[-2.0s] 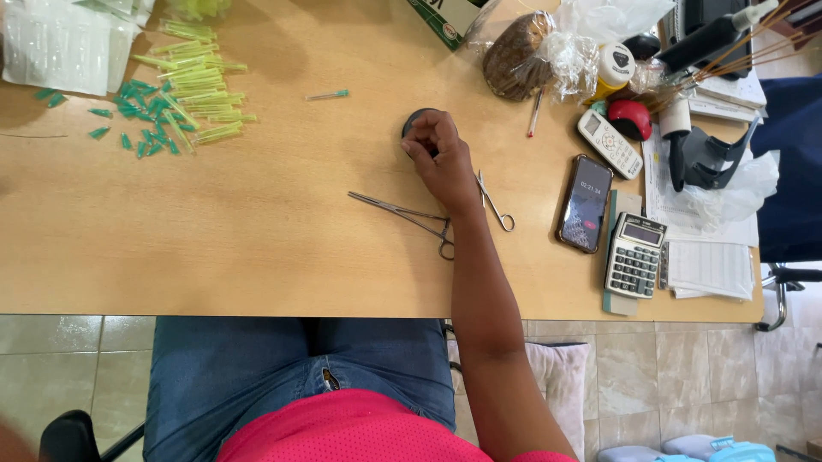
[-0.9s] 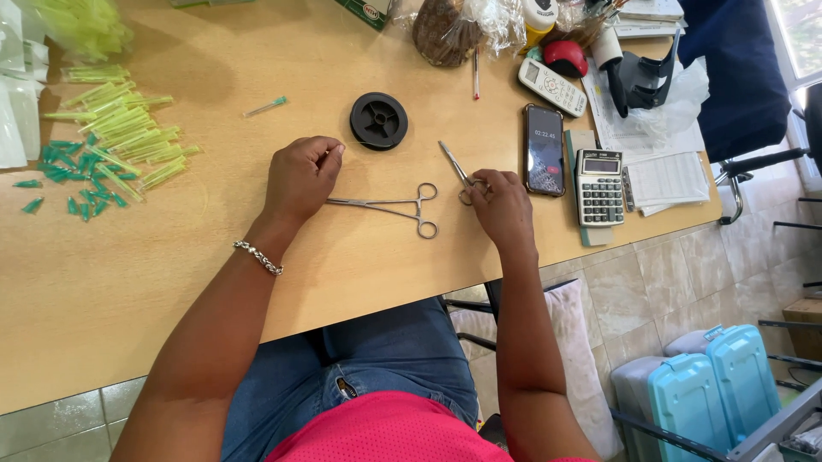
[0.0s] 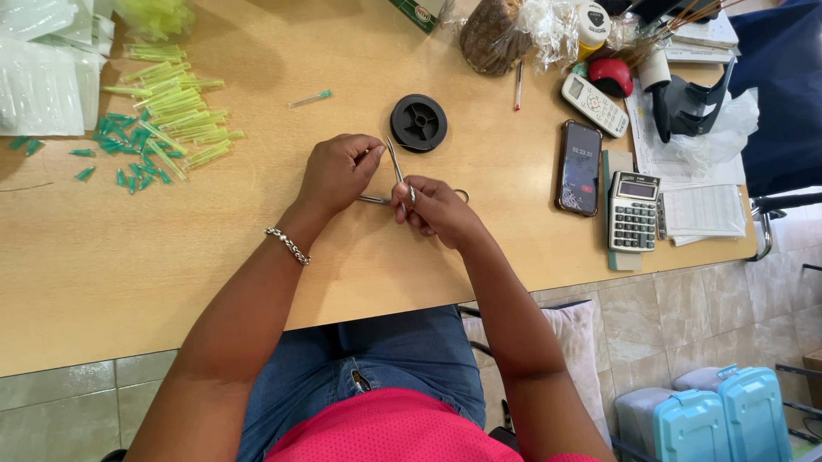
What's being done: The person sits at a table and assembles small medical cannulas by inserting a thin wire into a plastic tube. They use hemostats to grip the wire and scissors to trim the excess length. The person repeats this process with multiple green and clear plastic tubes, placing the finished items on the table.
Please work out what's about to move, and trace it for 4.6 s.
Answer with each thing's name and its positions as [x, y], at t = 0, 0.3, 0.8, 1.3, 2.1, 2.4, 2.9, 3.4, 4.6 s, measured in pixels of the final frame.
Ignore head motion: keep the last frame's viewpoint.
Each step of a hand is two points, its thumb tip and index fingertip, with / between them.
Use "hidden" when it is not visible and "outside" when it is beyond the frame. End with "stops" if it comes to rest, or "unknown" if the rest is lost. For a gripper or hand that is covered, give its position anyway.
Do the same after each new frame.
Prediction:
small steel scissors: [399, 177] [442, 179] [468, 177] [490, 176] stops
needle with green plastic hub: [324, 95] [324, 95] [324, 95] [322, 95] [320, 94] [338, 101] [397, 82] [348, 106] [255, 96]
clear plastic needle cap: [304, 101] [304, 101] [304, 101] [304, 100] [303, 97] [323, 102] [291, 86] [273, 71] [273, 71]
thin nylon thread: [385, 146] [381, 144] [374, 125] [348, 86] [368, 102] [351, 104] hidden hidden [311, 129]
left hand: [379, 148]/[384, 150] [375, 143]/[382, 146] [373, 133]/[375, 124] [347, 93]/[348, 84] [317, 101]/[310, 83] [332, 99]/[326, 101] [293, 88]/[290, 90] [343, 109]/[333, 98] [263, 98]/[258, 83]
right hand: [397, 185]/[396, 201] [432, 191]/[437, 183] [430, 169]/[439, 144] [338, 112]/[352, 82] [370, 96]/[372, 99] [350, 103]/[355, 98] [402, 83]/[397, 82] [355, 104]/[355, 100] [314, 129]/[315, 127]

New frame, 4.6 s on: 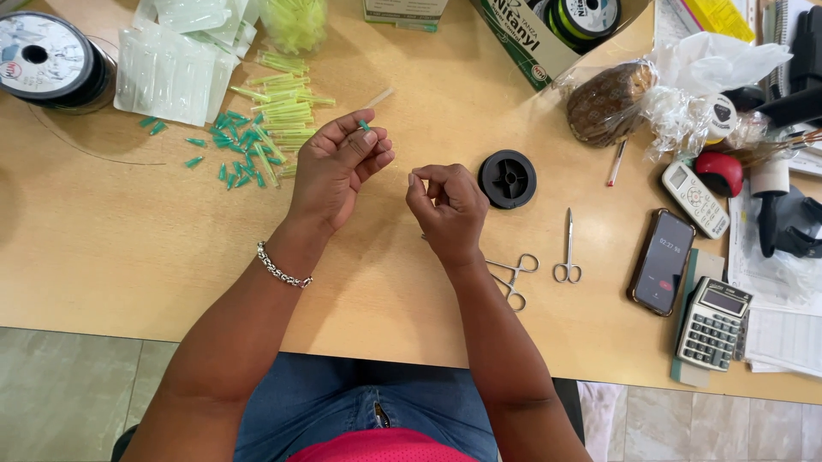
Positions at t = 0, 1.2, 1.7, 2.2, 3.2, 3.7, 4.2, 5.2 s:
needle with green plastic hub: [363, 126] [373, 134] [373, 133] [375, 135] [358, 121] [377, 134] [379, 136] [411, 180]
thin nylon thread: [411, 173] [409, 172] [408, 171] [404, 163] [402, 172] [399, 175] [403, 174] [438, 177]
left hand: [374, 133]/[371, 117] [382, 141]/[382, 120] [383, 140]/[382, 121] [385, 144]/[383, 123] [369, 130]/[353, 103] [384, 142]/[371, 113] [387, 146]/[370, 113] [412, 191]/[412, 178]
right hand: [414, 174]/[416, 173] [416, 174]/[416, 175] [415, 173]/[414, 175] [404, 170]/[410, 159] [407, 175]/[413, 173] [401, 178]/[415, 163] [406, 183]/[423, 162] [518, 147]/[511, 146]

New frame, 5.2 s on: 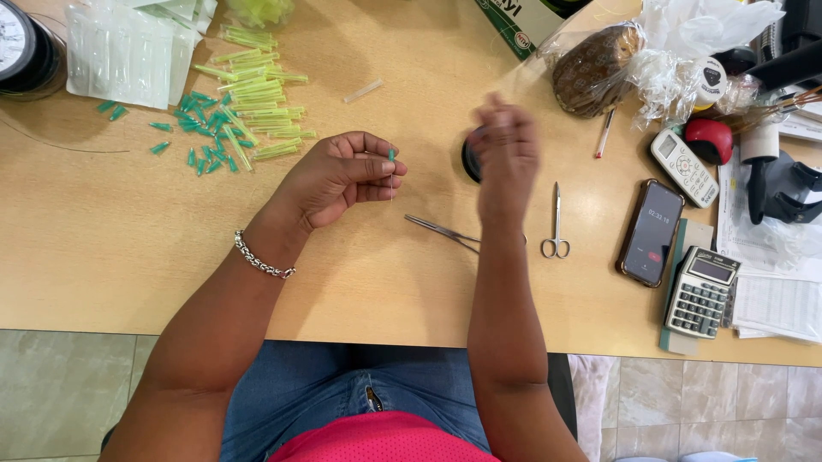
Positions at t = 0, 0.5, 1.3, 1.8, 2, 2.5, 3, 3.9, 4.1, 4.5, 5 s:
needle with green plastic hub: [392, 157] [403, 170] [396, 162] [402, 169] [401, 168] [401, 169] [401, 166] [388, 151] [361, 126] stops
thin nylon thread: [419, 153] [437, 154] [394, 204] [407, 171] [431, 166] [451, 142] [405, 155] [400, 156] [360, 115] [351, 89] [348, 95]
left hand: [393, 168]/[392, 155] [404, 185]/[403, 170] [397, 173]/[396, 157] [403, 179]/[403, 164] [402, 180]/[403, 164] [402, 179]/[402, 162] [402, 177]/[404, 160] [390, 160]/[391, 144] [367, 137]/[367, 123] [363, 136]/[356, 124] [364, 136]/[352, 122]
right hand: [501, 117]/[494, 116] [435, 139]/[435, 139] [475, 128]/[493, 113] [401, 152]/[404, 145] [425, 139]/[427, 138] [463, 123]/[463, 124] [406, 151]/[424, 125] [409, 160]/[441, 113] [436, 172]/[481, 107] [475, 361]/[459, 337] outside

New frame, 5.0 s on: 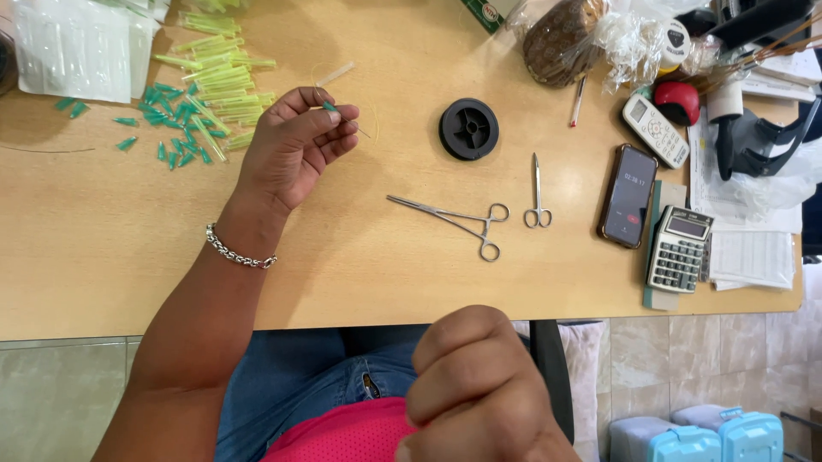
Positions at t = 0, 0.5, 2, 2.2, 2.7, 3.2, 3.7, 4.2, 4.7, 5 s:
steel hemostat forceps: [452, 219] [450, 220] [342, 154] [344, 155] stops
needle with green plastic hub: [330, 108] [328, 106] [311, 88] [313, 90] [317, 91] stops
thin nylon thread: [319, 77] [370, 129] hidden hidden [364, 119] [334, 96] [301, 71] [364, 123] [362, 127] [361, 118]
left hand: [338, 118]/[326, 105] [335, 110]/[322, 101] [312, 91]/[299, 87] [316, 94]/[304, 87] [320, 93]/[318, 91] [317, 94]/[317, 93] [318, 94]/[318, 96] [313, 95]/[316, 97] [316, 96]/[313, 102] [317, 95]/[318, 97]
right hand: [442, 450]/outside [488, 247]/[475, 217] [338, 223]/[348, 225] [336, 225]/[352, 228] [336, 224]/[360, 223] [342, 225]/[364, 220] [343, 222]/[363, 221] [354, 229]/[366, 231] [329, 212]/[368, 211] [342, 231]/[365, 226]

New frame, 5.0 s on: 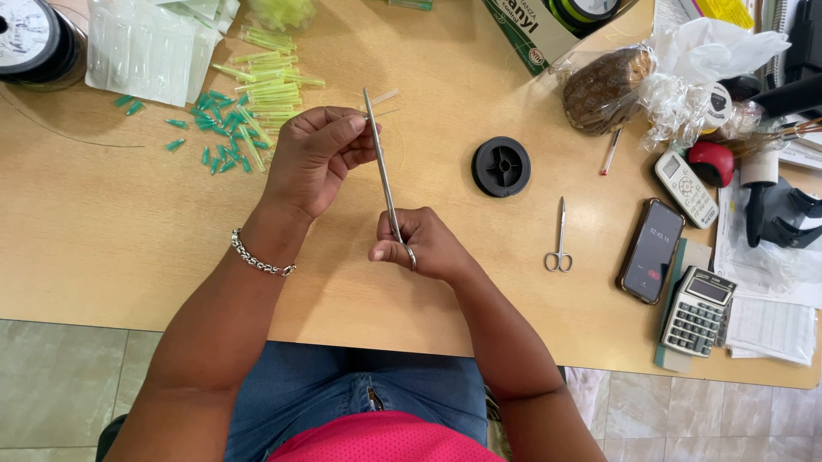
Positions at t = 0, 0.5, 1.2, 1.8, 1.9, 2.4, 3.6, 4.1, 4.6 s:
steel hemostat forceps: [384, 177] [396, 210] [406, 257] stops
needle with green plastic hub: [363, 119] [331, 84] [403, 149] [393, 143] [351, 110] hidden [180, 116] stops
thin nylon thread: [402, 148] [393, 147] [420, 153] [454, 146] [462, 126] [611, 158] [397, 170] [400, 163] [413, 177]
left hand: [363, 121]/[364, 123] [326, 93]/[330, 87] [395, 149]/[403, 154] [385, 143]/[385, 143] [344, 117]/[344, 114] [21, 29]/[34, 46] [393, 168]/[379, 179] [383, 158]/[375, 159] [413, 184]/[408, 178]
right hand: [366, 253]/[388, 250] [404, 287]/[418, 242] [410, 179]/[420, 162] [535, 145]/[533, 144] [583, 143]/[583, 140] [625, 159]/[626, 159] [401, 176]/[413, 185] [420, 177]/[416, 165] [419, 170]/[445, 155]

